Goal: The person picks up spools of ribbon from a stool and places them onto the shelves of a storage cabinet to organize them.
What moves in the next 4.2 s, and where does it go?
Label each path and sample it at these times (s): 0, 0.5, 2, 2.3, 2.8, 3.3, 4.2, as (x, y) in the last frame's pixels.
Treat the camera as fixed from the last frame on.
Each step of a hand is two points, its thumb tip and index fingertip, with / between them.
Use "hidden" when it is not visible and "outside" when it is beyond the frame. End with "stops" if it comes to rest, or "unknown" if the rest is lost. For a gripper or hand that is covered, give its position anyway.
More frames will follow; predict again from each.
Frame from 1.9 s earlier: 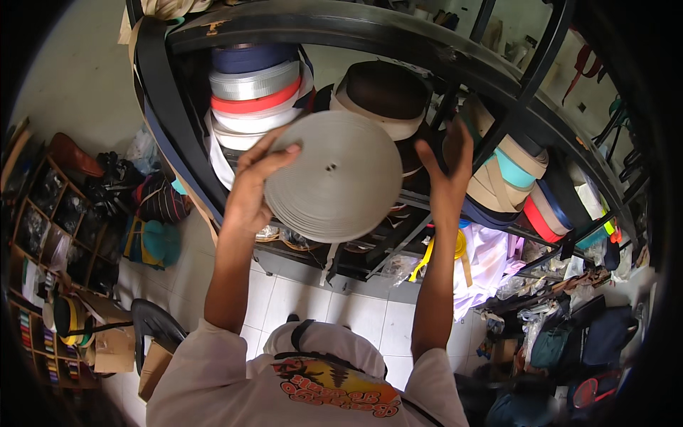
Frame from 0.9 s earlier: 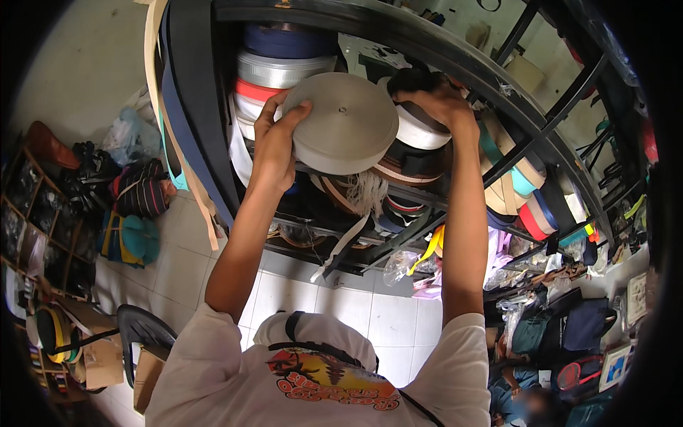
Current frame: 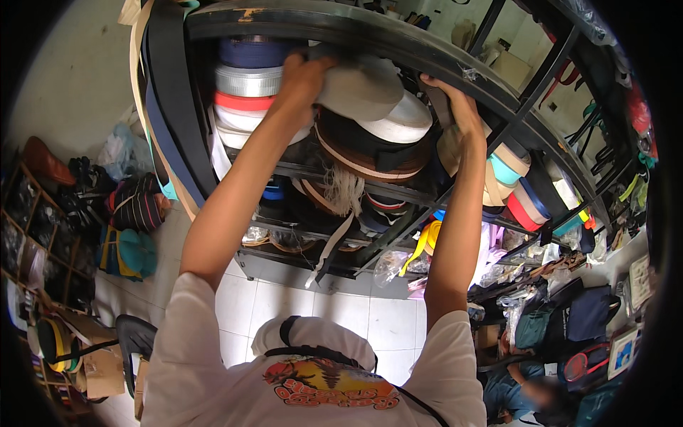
grey ribbon spool: (357, 86) (380, 89) (393, 99) (393, 99) (393, 99) hidden hidden
dark brown ribbon spool: (431, 90) (408, 78) (412, 80) (412, 80) (412, 80) hidden hidden
left hand: (335, 58)/(320, 54) (364, 58)/(359, 49) (348, 95)/(332, 86) (295, 224)/(298, 215) (209, 389)/(214, 380) outside unknown
right hand: (424, 81)/(429, 70) (395, 78)/(405, 64) (427, 142)/(443, 139) (355, 237)/(358, 237) (225, 381)/(220, 377) outside (98, 419)/(98, 412)

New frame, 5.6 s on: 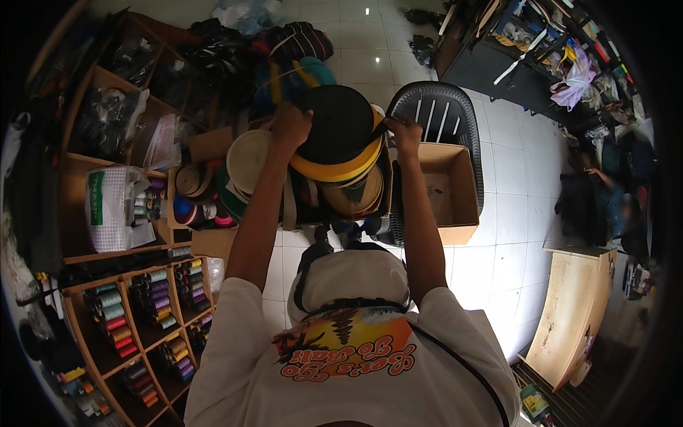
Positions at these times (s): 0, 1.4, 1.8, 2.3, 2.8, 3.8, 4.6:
large black ribbon spool: (333, 123) (330, 121) (366, 124) (452, 248) (500, 362) (590, 268) (609, 166)
left hand: (312, 110)/(288, 108) (326, 109)/(317, 99) (358, 111)/(353, 94) (458, 224)/(465, 184) (505, 349)/(522, 318) (592, 248)/(583, 242) (602, 155)/(593, 154)
right hand: (389, 117)/(392, 114) (378, 93)/(382, 84) (432, 93)/(427, 87) (491, 196)/(488, 191) (519, 339)/(524, 329) (595, 271)/(587, 270) (609, 169)/(601, 170)

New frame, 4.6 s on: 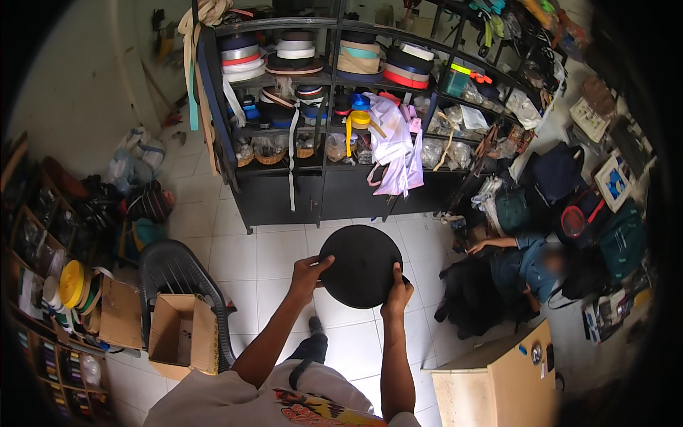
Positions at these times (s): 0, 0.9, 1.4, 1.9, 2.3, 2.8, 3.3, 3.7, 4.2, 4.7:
large black ribbon spool: (361, 266) (313, 73) (305, 54) (298, 51) (294, 48) (286, 35) (289, 36) (293, 40) stops
left hand: (332, 256)/(330, 260) (276, 76)/(285, 79) (306, 47)/(285, 31) (309, 43)/(295, 31) (310, 41)/(293, 29) (293, 31)/(290, 27) (306, 34)/(298, 22) (301, 36)/(298, 28) stops
right hand: (395, 262)/(388, 270) (339, 78)/(334, 81) (341, 71)/(337, 74) (336, 72)/(335, 75) (333, 68)/(333, 72) (326, 49)/(327, 52) (318, 34)/(322, 37) (326, 36)/(330, 43) (328, 35)/(331, 42) (334, 41)/(333, 53)

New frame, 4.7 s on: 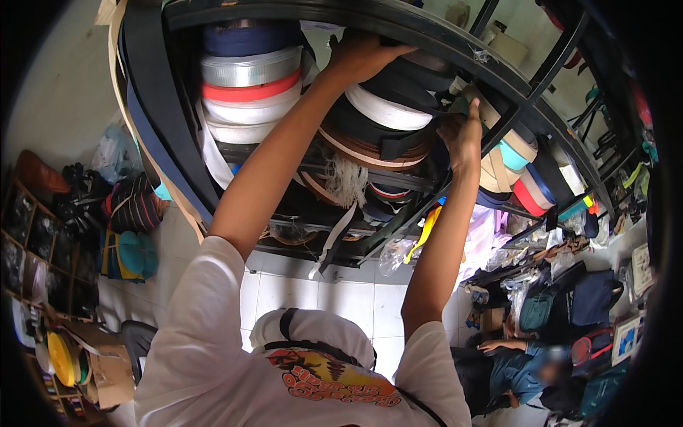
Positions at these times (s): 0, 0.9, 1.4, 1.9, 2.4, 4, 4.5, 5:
left hand: (417, 56)/(399, 27) (313, 186)/(293, 170) (225, 423)/(224, 412) outside outside (68, 370)/(69, 362) stops
right hand: (476, 96)/(453, 106) (371, 202)/(377, 224) (239, 405)/(247, 401) outside outside (78, 356)/(85, 347) (80, 349)/(86, 348) (48, 359)/(41, 338)

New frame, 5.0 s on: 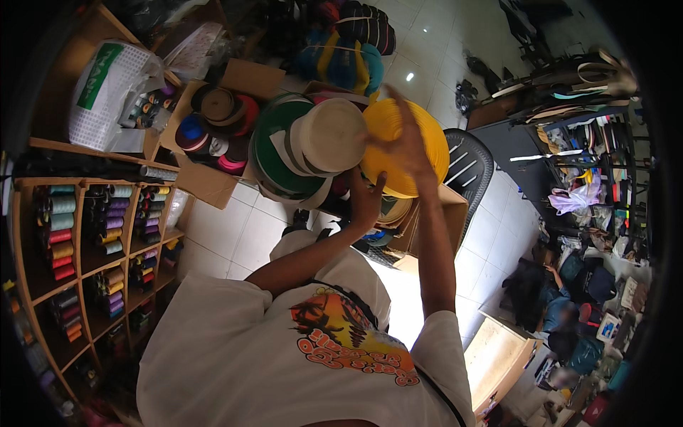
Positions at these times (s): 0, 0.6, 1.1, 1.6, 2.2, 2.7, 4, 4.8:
large yellow ribbon spool: (404, 148) (401, 145) (406, 147) (405, 146) (407, 150) (414, 154) (439, 193) (433, 215)
small beige ribbon spool: (333, 135) (320, 130) (343, 124) (340, 130) (334, 128) (335, 126) (363, 128) (393, 131)
left hand: (383, 174)/(361, 154) (390, 170)/(378, 165) (387, 170)/(371, 163) (388, 173)/(371, 168) (405, 177)/(383, 163) (411, 179)/(390, 161) (418, 214)/(411, 194) (416, 227)/(409, 203)
right hand: (364, 136)/(389, 90) (314, 158)/(327, 95) (332, 154)/(354, 92) (324, 145)/(353, 96) (322, 149)/(342, 92) (318, 148)/(337, 93) (347, 140)/(373, 97) (364, 131)/(411, 109)

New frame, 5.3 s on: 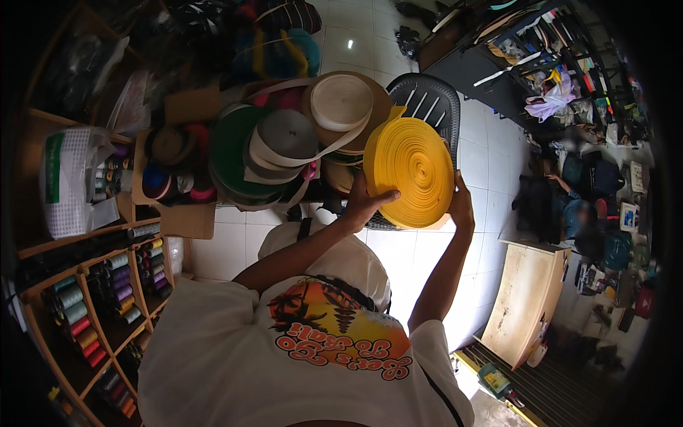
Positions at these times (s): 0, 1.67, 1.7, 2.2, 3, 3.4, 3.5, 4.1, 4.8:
large yellow ribbon spool: (410, 172) (487, 263) (488, 265) (528, 229) (575, 182) (575, 152) (576, 139) (601, 73) hidden
left hand: (401, 196)/(389, 169) (465, 261)/(460, 238) (467, 262)/(461, 239) (518, 228)/(511, 207) (573, 186)/(566, 170) (574, 156)/(565, 142) (575, 143)/(565, 130) (605, 73)/(602, 59) unknown
right hand: (459, 174)/(450, 171) (501, 287)/(506, 269) (502, 287)/(507, 269) (541, 243)/(540, 230) (582, 190)/(580, 180) (582, 168)/(579, 142) (581, 160)/(579, 130) (601, 92)/(600, 77) unknown

